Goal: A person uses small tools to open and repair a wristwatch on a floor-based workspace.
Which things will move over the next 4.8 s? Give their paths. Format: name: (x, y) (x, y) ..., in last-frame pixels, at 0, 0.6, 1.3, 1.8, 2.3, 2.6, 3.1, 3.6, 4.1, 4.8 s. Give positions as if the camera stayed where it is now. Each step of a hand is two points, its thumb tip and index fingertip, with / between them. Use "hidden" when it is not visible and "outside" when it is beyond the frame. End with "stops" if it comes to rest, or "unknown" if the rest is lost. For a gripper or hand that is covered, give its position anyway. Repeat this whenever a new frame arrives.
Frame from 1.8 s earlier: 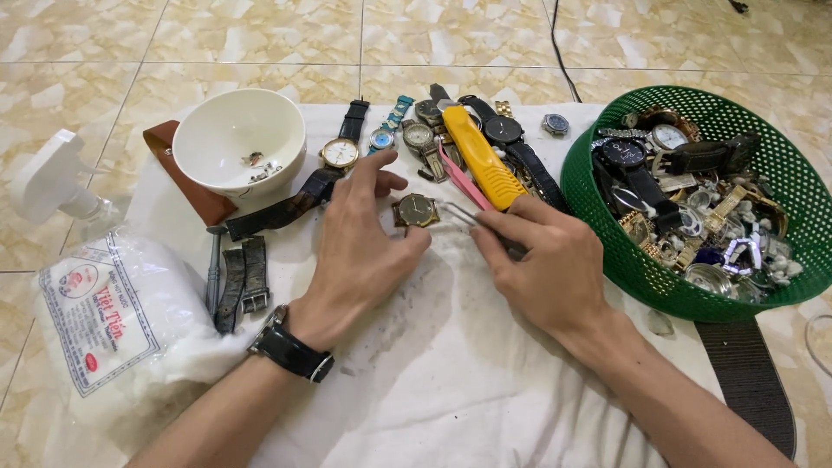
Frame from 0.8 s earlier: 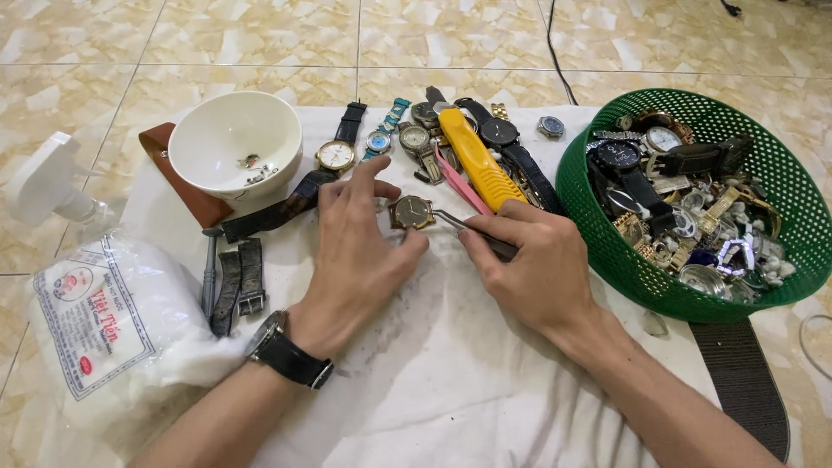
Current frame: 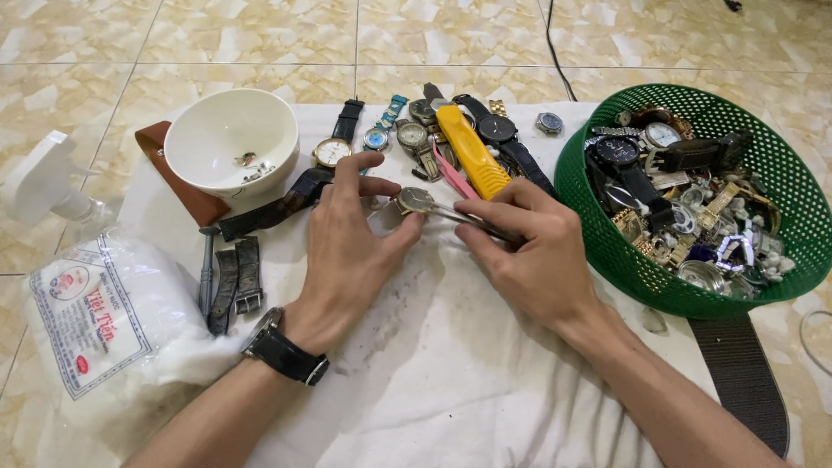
metal tweezers: (471, 221) (468, 231) stops
left hand: (418, 217)/(381, 157) (416, 226)/(381, 160) (410, 235)/(391, 161) stops
right hand: (465, 229)/(453, 208) (460, 239)/(448, 219) (458, 242)/(449, 223) stops

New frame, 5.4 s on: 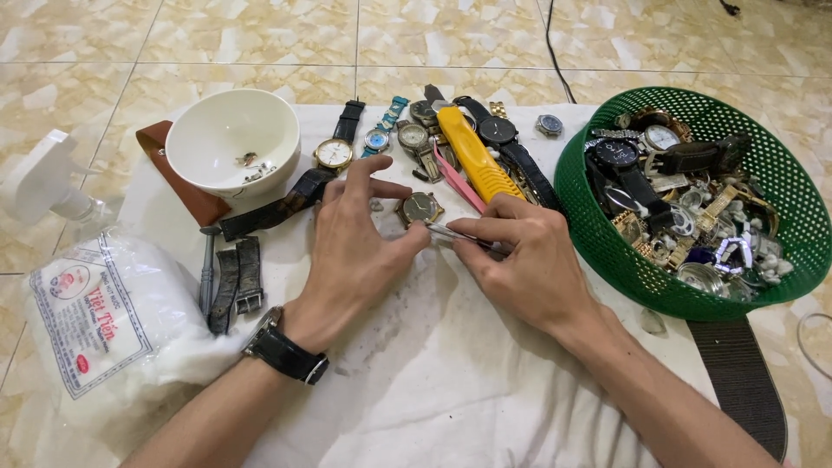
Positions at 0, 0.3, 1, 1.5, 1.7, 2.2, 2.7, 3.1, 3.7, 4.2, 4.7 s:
left hand: (418, 228)/(391, 158) (418, 228)/(393, 162) (420, 229)/(394, 167) (419, 229)/(393, 168) (420, 229)/(394, 170) (422, 230)/(394, 173) (420, 231)/(395, 176) (420, 231)/(395, 177) (422, 228)/(394, 176) (417, 232)/(414, 192) (420, 230)/(415, 193)
right hand: (462, 245)/(449, 228) (462, 244)/(450, 228) (462, 245)/(447, 230) (461, 244)/(448, 228) (461, 244)/(448, 226) (461, 244)/(447, 227) (462, 244)/(448, 228) (460, 243)/(448, 230) (460, 243)/(448, 228) (466, 240)/(456, 219) (461, 227)/(451, 215)

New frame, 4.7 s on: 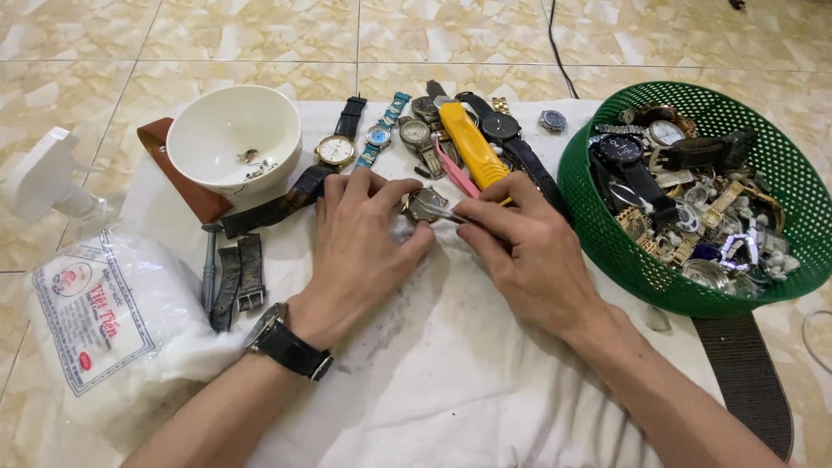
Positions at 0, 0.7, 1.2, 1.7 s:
strapless gold watch with dark dial: (428, 204) (430, 204) (419, 189) (434, 191)
metal tweezers: (469, 224) (475, 224) (489, 220) (498, 221)
left hand: (423, 227)/(418, 189) (423, 215)/(417, 189) (395, 175)/(420, 180) (406, 193)/(442, 178)
right hand: (464, 223)/(455, 212) (469, 221)/(466, 233) (473, 220)/(471, 222) (467, 215)/(475, 238)

